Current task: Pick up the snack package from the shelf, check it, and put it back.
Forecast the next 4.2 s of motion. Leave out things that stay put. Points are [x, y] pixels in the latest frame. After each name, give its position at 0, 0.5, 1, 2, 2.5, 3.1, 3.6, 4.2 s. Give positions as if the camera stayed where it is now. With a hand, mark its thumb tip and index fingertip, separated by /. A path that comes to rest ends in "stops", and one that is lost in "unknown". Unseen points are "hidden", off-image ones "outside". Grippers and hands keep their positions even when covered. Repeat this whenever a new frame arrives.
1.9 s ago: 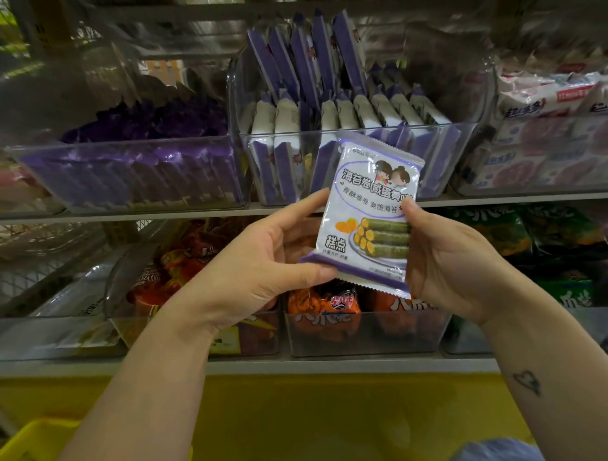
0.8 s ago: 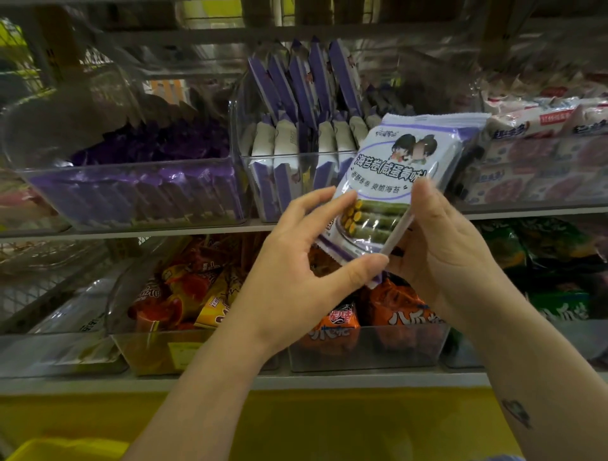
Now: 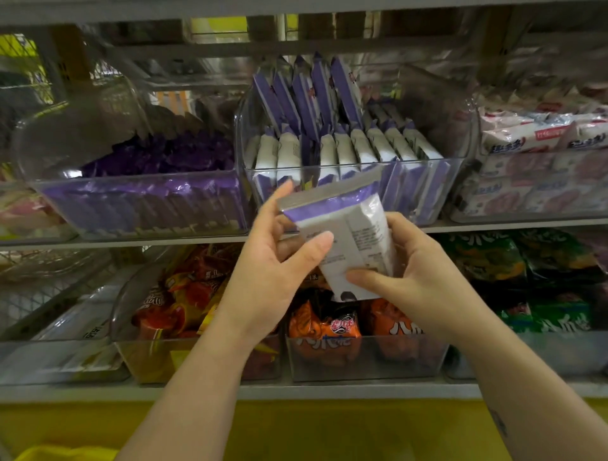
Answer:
purple and white seaweed roll packet: [342, 238] [335, 238] [322, 228] [335, 229] [345, 185] [299, 88] [299, 78] [310, 153]
left hand: [335, 235]/[305, 182] [301, 241]/[291, 220] [291, 226]/[279, 198] [322, 250]/[297, 192] [333, 216]/[306, 146] [288, 46]/[292, 22] [295, 22]/outside [315, 111]/[321, 103]
right hand: [342, 276]/[349, 222] [355, 276]/[361, 204] [377, 244]/[356, 213] [356, 263]/[345, 230] [385, 187]/[393, 138] [316, 63]/[302, 105] [311, 53]/[315, 124] [327, 164]/[315, 170]

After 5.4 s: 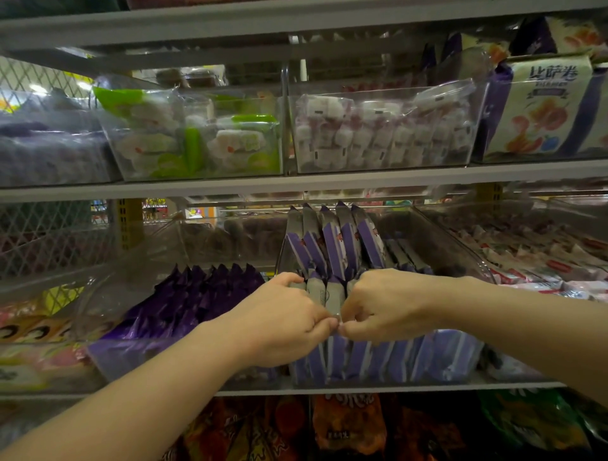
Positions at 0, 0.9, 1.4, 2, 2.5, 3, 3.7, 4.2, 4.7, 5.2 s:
purple and white seaweed roll packet: [316, 328] [342, 343] stops
purple and white seaweed roll packet: [335, 328] [386, 259] [388, 334] outside outside outside outside outside outside outside
left hand: [342, 309]/[339, 320] [342, 311]/[353, 309] [365, 313]/[363, 300] outside/[382, 420] outside/[369, 456] [327, 437]/[343, 451] outside outside/[369, 421] outside/[386, 448] outside/[341, 421]
right hand: [327, 324]/[367, 339] [373, 221]/[377, 224] [390, 373]/[409, 344] [412, 411]/[387, 405] outside outside outside outside/[366, 459] outside/[385, 413] outside/[390, 434]

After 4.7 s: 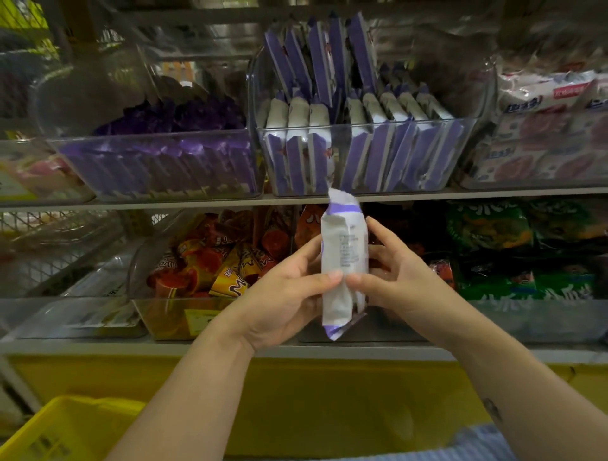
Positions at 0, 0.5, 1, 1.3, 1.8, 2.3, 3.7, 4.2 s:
purple and white seaweed roll packet: [343, 264] [330, 252] [313, 234] [323, 236] [319, 230] [313, 235] [341, 38] [345, 100]
left hand: [346, 275]/[354, 232] [310, 241]/[316, 214] [276, 230]/[287, 210] [294, 236]/[302, 224] [340, 269]/[304, 208] [315, 252]/[288, 217] [354, 14]/[340, 49] [354, 90]/[332, 93]
right hand: [344, 276]/[357, 207] [344, 279]/[358, 214] [366, 264]/[364, 246] [374, 252]/[366, 230] [353, 270]/[340, 236] [360, 260]/[346, 242] [338, 76]/[336, 71] [363, 119]/[349, 124]

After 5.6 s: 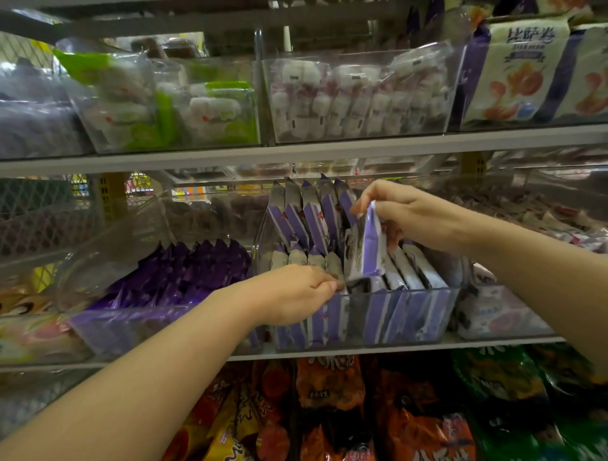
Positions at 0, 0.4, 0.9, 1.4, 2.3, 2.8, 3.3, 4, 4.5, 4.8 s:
purple and white seaweed roll packet: [367, 245] [368, 261] [367, 401] outside outside outside [368, 457] [364, 449] outside outside
left hand: [336, 278]/[341, 281] [320, 250]/[324, 282] [355, 406]/[334, 329] [329, 409]/[345, 409] [303, 405]/[331, 410] outside/[359, 448] [336, 456]/[337, 410] [350, 458]/[348, 399] outside/[343, 389] outside/[314, 382]
right hand: [369, 208]/[358, 217] [421, 276]/[409, 272] [391, 363]/[370, 329] [366, 420]/[347, 410] [367, 455]/[335, 449] [388, 444]/[353, 440] [386, 440]/[358, 427] [384, 441]/[385, 386] outside/[367, 408] outside/[355, 405]

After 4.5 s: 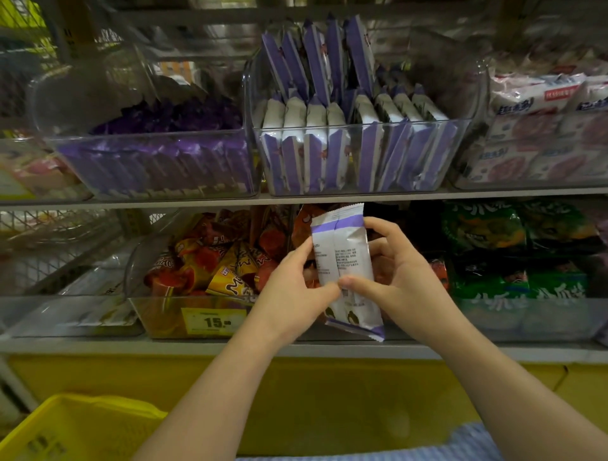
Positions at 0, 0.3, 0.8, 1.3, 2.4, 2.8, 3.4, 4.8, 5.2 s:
purple and white seaweed roll packet: [346, 271] [346, 276] [346, 275] [359, 245] [338, 54] [355, 74] [354, 128] [353, 145] [353, 145]
purple and white seaweed roll packet: [369, 142] [369, 142] [369, 142] [369, 142] [369, 142] [369, 142] [369, 142] [378, 96] [409, 55]
left hand: [343, 282]/[335, 227] [353, 301]/[308, 224] [327, 264]/[330, 236] [340, 258]/[330, 190] [352, 26]/[346, 8] [375, 54]/[361, 84] [361, 121]/[373, 99] [353, 119]/[370, 126] [353, 115]/[366, 126]
right hand: [334, 281]/[356, 219] [330, 282]/[345, 223] [338, 269]/[346, 218] [388, 228]/[398, 188] [368, 83]/[353, 87] [369, 117]/[354, 130] [378, 126]/[357, 137] [375, 52]/[359, 66] outside

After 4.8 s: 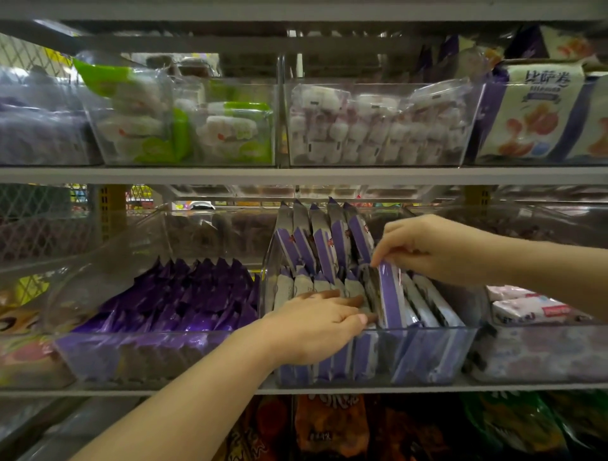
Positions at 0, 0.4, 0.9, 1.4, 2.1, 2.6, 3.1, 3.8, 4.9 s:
purple and white seaweed roll packet: [388, 298] [415, 274] [452, 301] [426, 353] outside outside outside outside outside
left hand: [364, 312]/[378, 309] [363, 309]/[375, 309] [391, 300]/[387, 297] [399, 326]/[356, 267] outside/[361, 456] outside [310, 459]/outside outside/[345, 453] outside/[303, 433]
right hand: [380, 258]/[367, 267] [434, 208]/[410, 215] [520, 261]/[490, 248] [529, 365]/[506, 336] outside outside outside outside outside

